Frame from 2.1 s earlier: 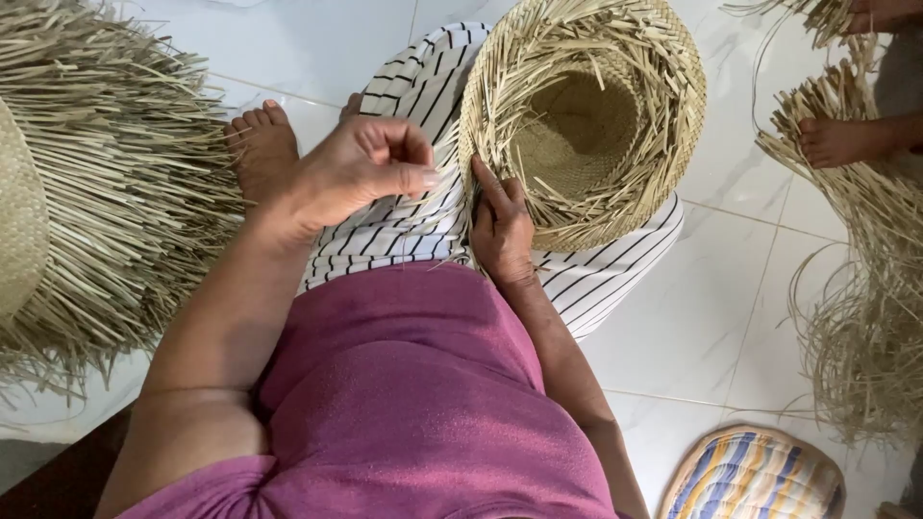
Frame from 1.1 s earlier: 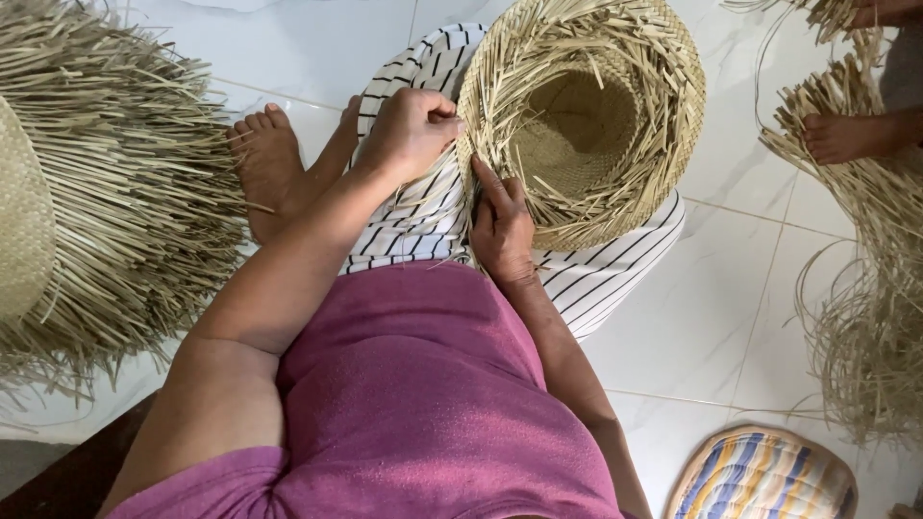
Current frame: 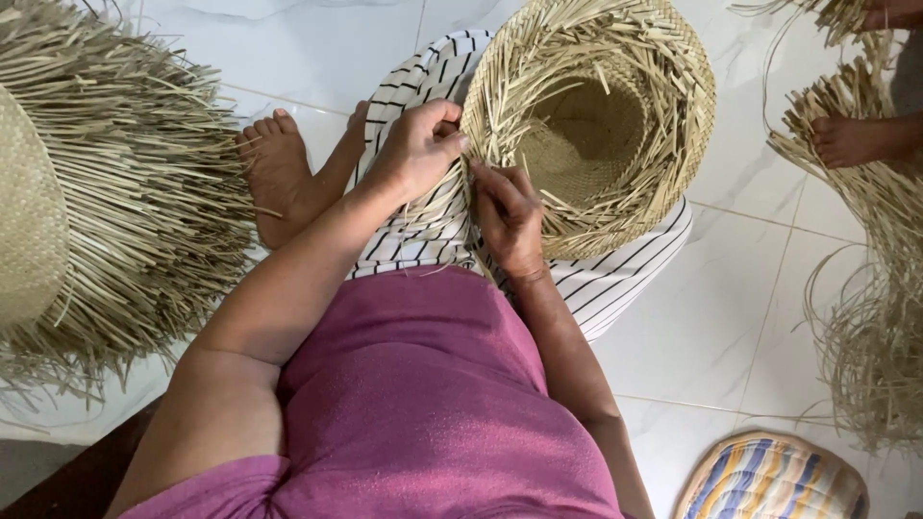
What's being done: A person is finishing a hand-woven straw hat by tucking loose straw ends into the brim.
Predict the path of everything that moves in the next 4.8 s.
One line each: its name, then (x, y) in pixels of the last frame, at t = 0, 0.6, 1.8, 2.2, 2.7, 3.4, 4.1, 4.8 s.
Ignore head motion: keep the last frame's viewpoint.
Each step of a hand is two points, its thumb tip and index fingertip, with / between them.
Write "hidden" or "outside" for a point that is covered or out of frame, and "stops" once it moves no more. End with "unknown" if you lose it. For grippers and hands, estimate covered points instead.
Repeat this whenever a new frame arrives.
left hand: (465, 138)/(469, 121) (465, 142)/(471, 126) (454, 145)/(475, 140) (446, 165)/(484, 122) (457, 145)/(457, 145) (453, 138)/(450, 135) (445, 138)/(450, 133) (466, 142)/(443, 138)
right hand: (482, 187)/(473, 168) (481, 181)/(473, 161) (473, 174)/(471, 163) (472, 171)/(475, 164) stops

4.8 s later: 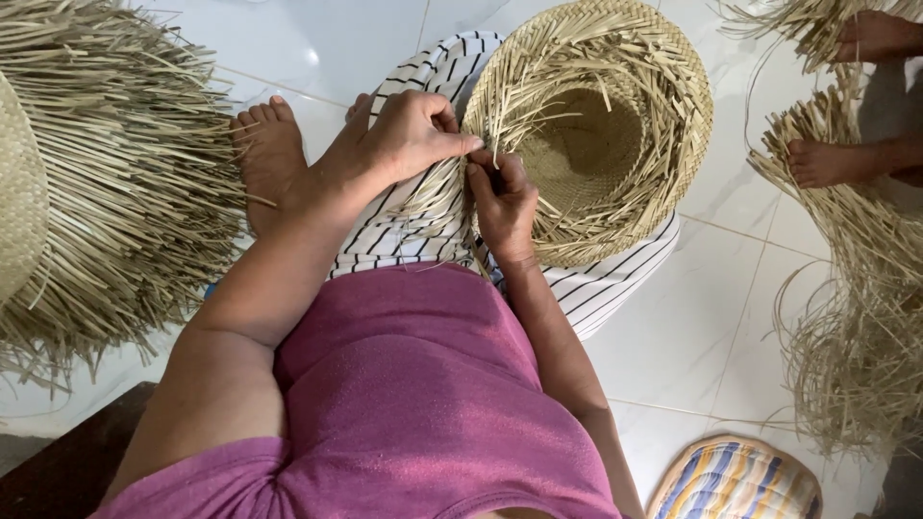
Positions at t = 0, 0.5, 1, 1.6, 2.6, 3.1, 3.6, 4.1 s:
left hand: (472, 146)/(449, 140) (464, 114)/(412, 153) (472, 120)/(472, 124) (474, 120)/(467, 123) (471, 112)/(467, 112) (474, 108)/(458, 123) (473, 122)/(462, 128) (489, 107)/(469, 124)
right hand: (472, 170)/(474, 161) (480, 155)/(481, 139) (478, 154)/(475, 136) (488, 201)/(476, 157) (489, 218)/(479, 180) (488, 219)/(478, 176) (491, 219)/(482, 182) (562, 209)/(597, 187)

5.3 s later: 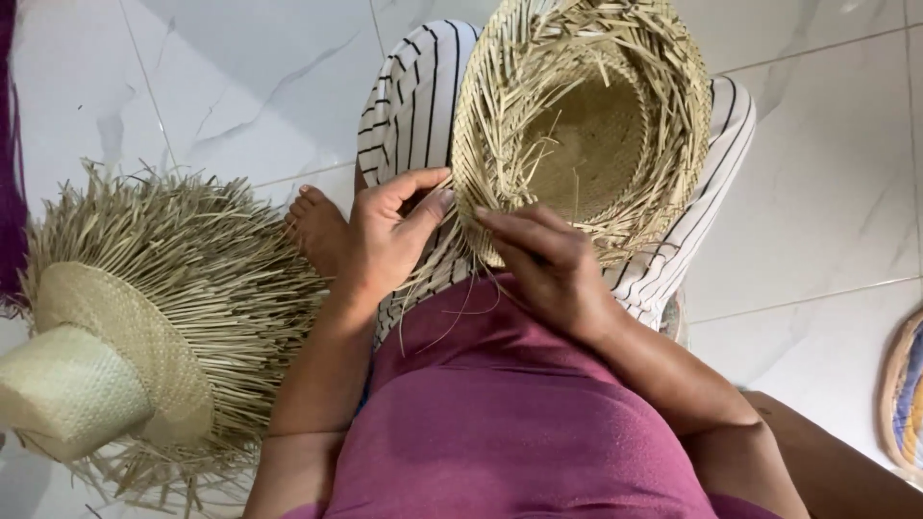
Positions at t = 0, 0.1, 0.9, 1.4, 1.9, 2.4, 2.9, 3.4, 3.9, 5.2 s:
left hand: (448, 191)/(453, 172) (449, 192)/(455, 170) (460, 181)/(452, 168) (464, 193)/(460, 183) (456, 202)/(466, 185) (462, 203)/(471, 184) (459, 279)/(469, 260) (437, 182)/(455, 170) (457, 226)/(461, 225) (453, 191)/(449, 190)
right hand: (491, 244)/(480, 219) (494, 237)/(477, 211) (501, 225)/(484, 201) (504, 226)/(491, 207) (506, 225)/(492, 208) (505, 214)/(497, 203) (494, 217)/(492, 207) stops

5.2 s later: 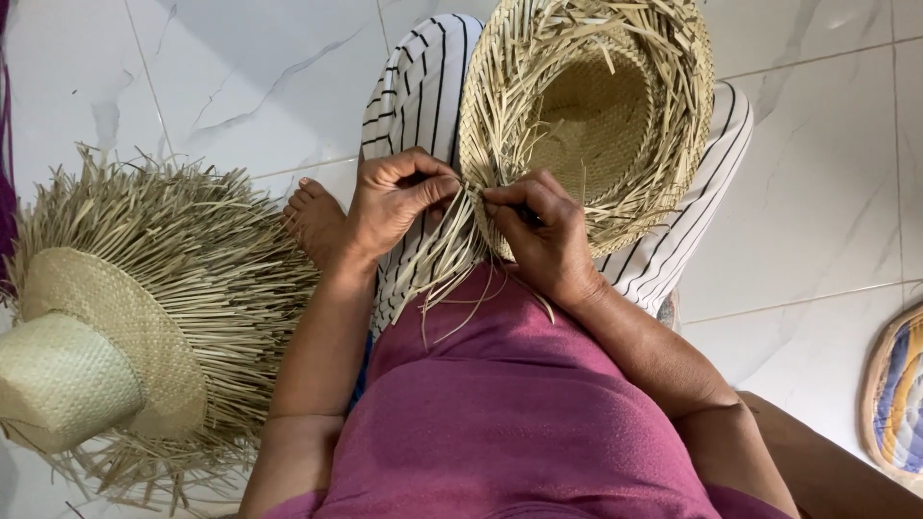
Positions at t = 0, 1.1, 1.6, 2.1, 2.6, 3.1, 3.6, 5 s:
woven straw hat with tucked-in straw ends: (586, 121) (587, 117) (588, 114) (588, 115) (587, 116) (575, 110) (567, 103) (575, 101)
left hand: (454, 183)/(450, 181) (462, 190)/(454, 184) (455, 187)/(450, 180) (457, 192)/(455, 182) (458, 190)/(453, 179) (425, 151)/(406, 124) (445, 144)/(440, 155) (430, 138)/(430, 143)
right hand: (495, 208)/(490, 198) (497, 210)/(492, 199) (494, 211)/(489, 200) (497, 210)/(492, 199) (496, 210)/(489, 200) (474, 188)/(462, 164) (451, 182)/(436, 160) (499, 221)/(460, 185)

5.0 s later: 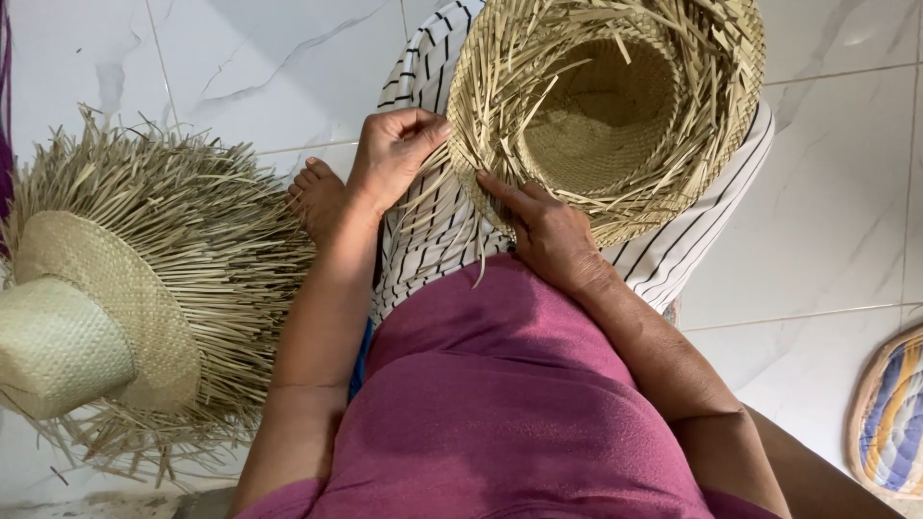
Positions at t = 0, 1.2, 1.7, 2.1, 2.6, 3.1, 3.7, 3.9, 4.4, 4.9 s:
left hand: (452, 125)/(451, 130) (454, 145)/(453, 138) (455, 140)/(457, 134) (460, 139)/(458, 135) (459, 142)/(453, 133) (448, 160)/(464, 143) (451, 165)/(466, 136) (443, 193)/(455, 131) (434, 153)/(447, 139) (447, 175)/(456, 170)
right hand: (514, 216)/(477, 176) (518, 208)/(488, 171) (491, 186)/(475, 170) (493, 191)/(475, 172) (496, 188)/(480, 167) (492, 189)/(478, 170) (487, 183)/(483, 171) (478, 182)/(477, 171) stops

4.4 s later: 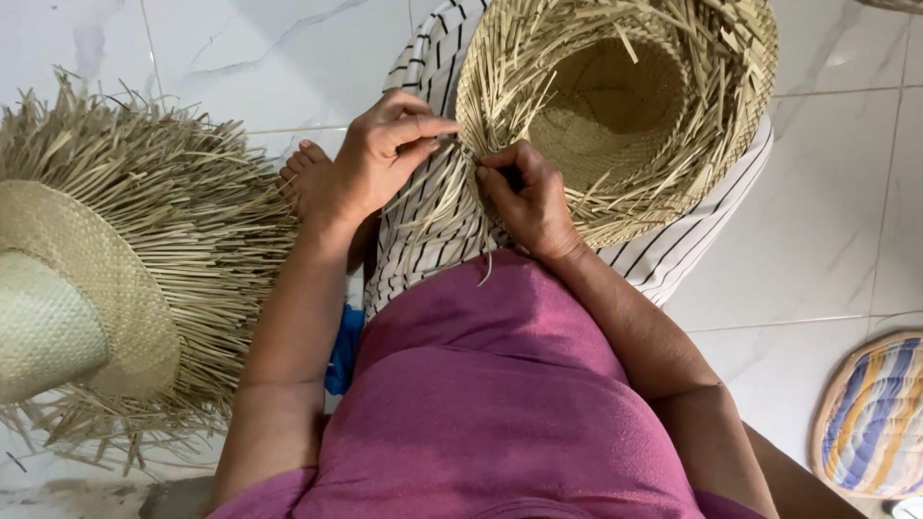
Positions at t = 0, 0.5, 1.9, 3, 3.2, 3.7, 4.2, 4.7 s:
left hand: (437, 144)/(453, 130) (451, 166)/(462, 162) (449, 142)/(445, 140) (466, 150)/(446, 148) (464, 141)/(451, 141) (455, 133)/(433, 183) (473, 129)/(465, 143) (471, 134)/(465, 149)
right hand: (483, 176)/(488, 170) (481, 174)/(482, 164) (480, 174)/(483, 163) (481, 173)/(476, 159) (482, 173)/(474, 157) (484, 166)/(474, 145) (489, 172)/(467, 139) (528, 221)/(508, 192)

